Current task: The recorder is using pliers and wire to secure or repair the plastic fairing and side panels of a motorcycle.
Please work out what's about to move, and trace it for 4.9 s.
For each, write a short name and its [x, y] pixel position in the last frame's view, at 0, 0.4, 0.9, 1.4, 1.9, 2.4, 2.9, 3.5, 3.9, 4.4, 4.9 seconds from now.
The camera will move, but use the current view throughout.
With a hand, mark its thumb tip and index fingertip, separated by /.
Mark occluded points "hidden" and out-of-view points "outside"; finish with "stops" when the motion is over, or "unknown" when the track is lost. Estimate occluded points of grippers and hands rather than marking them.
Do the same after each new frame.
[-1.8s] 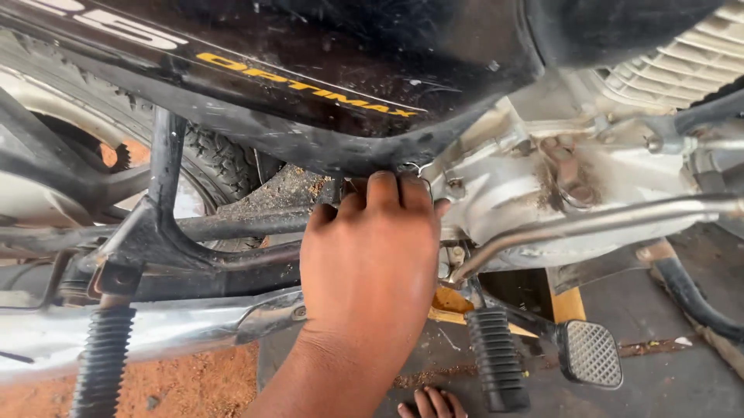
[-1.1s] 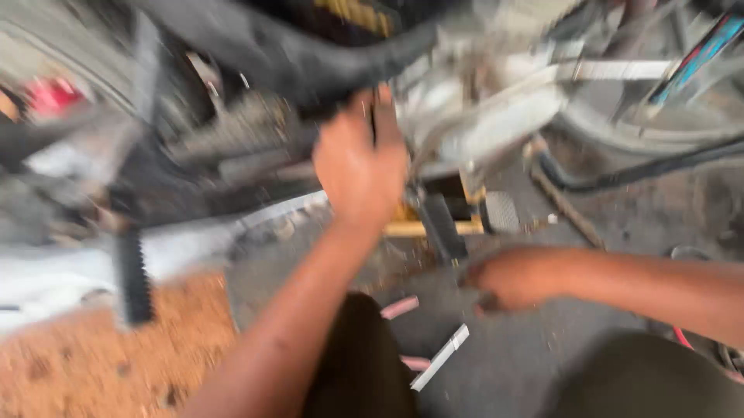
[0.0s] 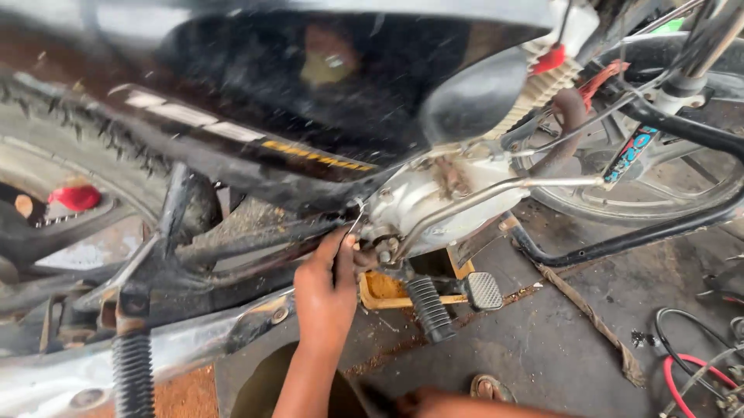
pink-handled pliers: [383, 345] [382, 314] [351, 301] [377, 326] [380, 301] [362, 304] [367, 283] [376, 284] [371, 289] [385, 268] [379, 273]
thin silver wire: [355, 223] [340, 219] [337, 225] [342, 231] [327, 263] [322, 276] [337, 277] [352, 264] [343, 280] [339, 245] [338, 251]
left hand: [349, 243]/[351, 229] [333, 234]/[354, 233] [326, 234]/[340, 251] [330, 239]/[348, 252] [314, 253]/[339, 266] [340, 265]/[382, 287] [352, 292]/[375, 277] [341, 271]/[368, 289] [319, 205]/[305, 226] [302, 194]/[295, 205] [310, 194]/[314, 222]
right hand: [409, 409]/[416, 414] [397, 316]/[364, 320] [371, 286]/[331, 291] [372, 334]/[362, 329] [371, 316]/[374, 315] [352, 289]/[356, 298] [352, 265]/[349, 269] [369, 262]/[366, 267] [348, 273]/[360, 282] [376, 278]/[394, 247] [366, 285]/[389, 252]

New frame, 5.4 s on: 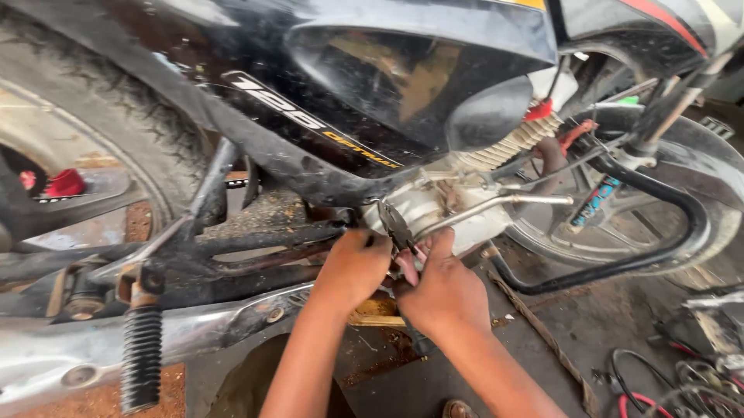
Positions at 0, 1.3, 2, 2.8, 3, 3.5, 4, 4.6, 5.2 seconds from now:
pink-handled pliers: [408, 262] [413, 279] [410, 267] [409, 279] [419, 260] [403, 265] [402, 261] [416, 264] [409, 264]
thin silver wire: hidden hidden [408, 206] [430, 193] [436, 190] [410, 209] [388, 247] [415, 189] [421, 208]
left hand: [390, 234]/[387, 254] [422, 239]/[401, 261] [422, 242]/[412, 255] [417, 217]/[414, 238] [424, 210]/[421, 231] [402, 231]/[415, 255] [437, 251]/[422, 266] [430, 232]/[426, 254] [438, 237]/[425, 246]
right hand: [403, 279]/[441, 241] [432, 297]/[395, 317] [416, 290]/[391, 307] [414, 307]/[405, 305] [444, 272]/[397, 299] [386, 314]/[382, 325] [405, 310]/[424, 300] [424, 292]/[396, 301] [407, 312]/[419, 299]

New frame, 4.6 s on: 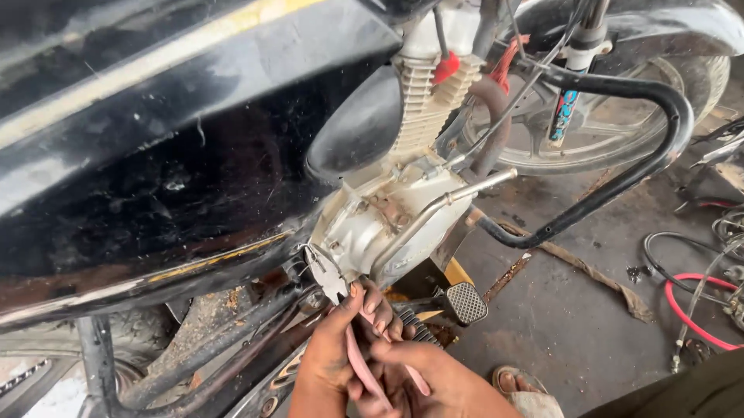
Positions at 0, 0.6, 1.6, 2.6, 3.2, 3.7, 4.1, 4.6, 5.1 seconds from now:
pink-handled pliers: [358, 323] [358, 315] [343, 317] [374, 339] [355, 328] [359, 320] [370, 337] [362, 335] [361, 328]
thin silver wire: [308, 252] [334, 256] [312, 304] [312, 304] [312, 310] [314, 312] [311, 278] [311, 331] [325, 329]
left hand: [353, 286]/[364, 306] [373, 272]/[365, 286] unknown
right hand: [381, 348]/[357, 370] [375, 372]/[389, 338] [373, 361]/[376, 342] [409, 379]/[375, 371] [373, 368]/[355, 364] [371, 376]/[365, 373] [402, 397]/[362, 387] [387, 404]/[386, 349] [373, 364]/[359, 340]

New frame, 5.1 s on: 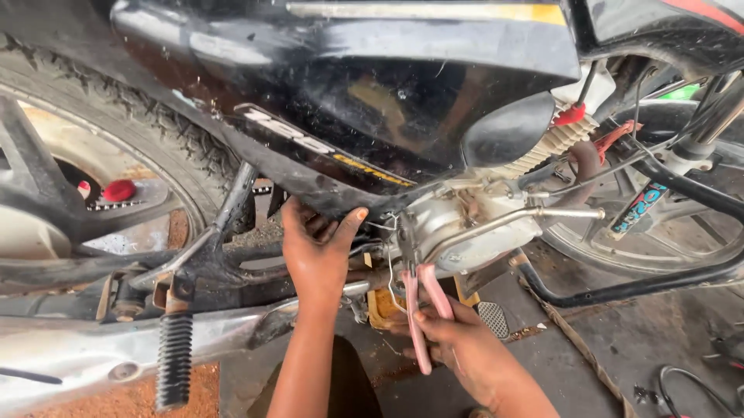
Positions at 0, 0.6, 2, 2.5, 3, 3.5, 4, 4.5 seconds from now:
pink-handled pliers: [420, 286] [413, 280] [417, 297] [431, 281] [430, 278] [400, 259] [417, 299] [416, 296]
thin silver wire: [391, 273] [394, 269] [396, 230] [404, 243] [414, 260] [402, 232] hidden hidden
left hand: [361, 213]/[309, 188] [364, 209]/[313, 188] [431, 249]/[420, 266] [428, 232]/[396, 261] [395, 195]/[377, 207] [402, 188]/[371, 206] [426, 287]/[413, 283] [422, 281]/[406, 285]
right hand: [423, 314]/[410, 297] [407, 309]/[400, 299] [437, 291]/[405, 315] [451, 292]/[432, 300] [437, 321]/[417, 312] [404, 311]/[419, 291] [432, 327]/[396, 290] [435, 315]/[396, 286]

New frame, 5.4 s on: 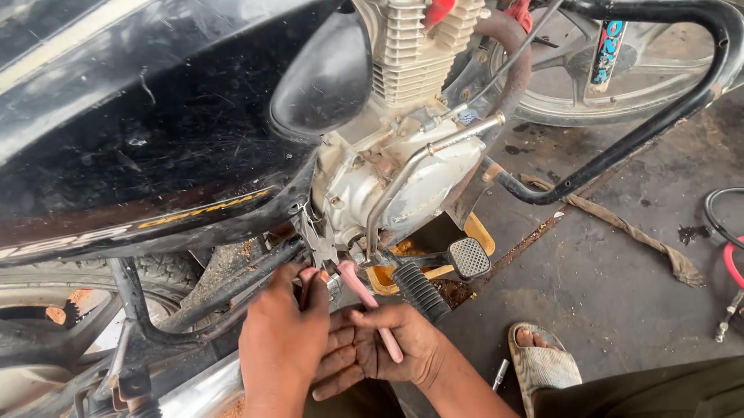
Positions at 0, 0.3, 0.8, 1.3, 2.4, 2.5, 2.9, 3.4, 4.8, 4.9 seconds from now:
pink-handled pliers: [334, 281] [335, 279] [342, 280] [345, 274] [343, 284] [342, 283] [338, 276] [343, 276] [351, 269] [358, 296]
thin silver wire: [305, 217] hidden hidden hidden [329, 259] [336, 267] [336, 267] [336, 267] [360, 246] [357, 246]
left hand: [318, 278]/[305, 275] [326, 266]/[314, 279] [336, 261]/[317, 269] [280, 207]/[264, 230] [293, 211]/[284, 220] [306, 225]/[292, 226] [333, 255]/[340, 266] [335, 240]/[337, 253] [343, 223]/[337, 256] [336, 221]/[325, 253]
right hand: [358, 307]/[311, 332] [360, 277]/[306, 307] [361, 282]/[333, 307] [364, 280]/[303, 306] [343, 302]/[326, 306] [348, 304]/[320, 312] [354, 300]/[310, 319] [358, 277]/[319, 311] [349, 310]/[371, 279] [352, 328]/[358, 293]

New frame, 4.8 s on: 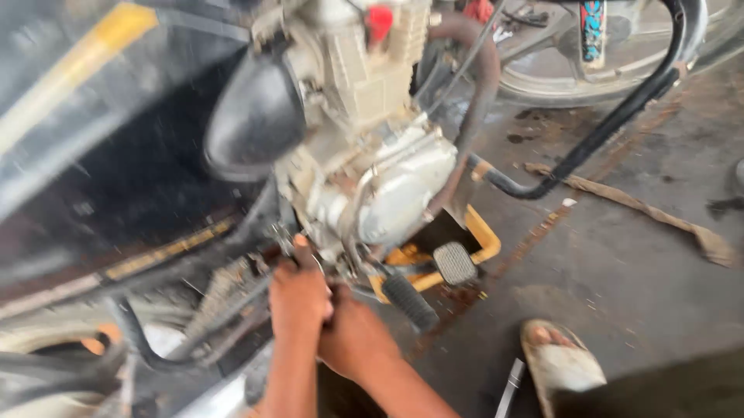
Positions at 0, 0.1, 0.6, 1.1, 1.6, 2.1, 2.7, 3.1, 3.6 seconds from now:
pink-handled pliers: [316, 284] [324, 311] [309, 309] [293, 294] [292, 282] [313, 332] [276, 294] [286, 282] [270, 281]
thin silver wire: [319, 262] [315, 263] [301, 264] [287, 266] [267, 303] [265, 305] [284, 294] [311, 277] [307, 280]
left hand: [303, 240]/[306, 271] [297, 238]/[295, 269] [282, 275]/[280, 277] [285, 237]/[293, 247] [247, 248]/[286, 253] [281, 317]/[303, 314] [257, 304]/[255, 287] [263, 299]/[255, 275] [250, 289]/[238, 266]
right hand: [311, 326]/[338, 292] [313, 345]/[325, 307] [327, 298]/[292, 326] [270, 339]/[274, 338] [302, 333]/[311, 321] [312, 367]/[304, 363] [289, 321]/[281, 307] [293, 285]/[289, 280] [267, 308]/[260, 298]

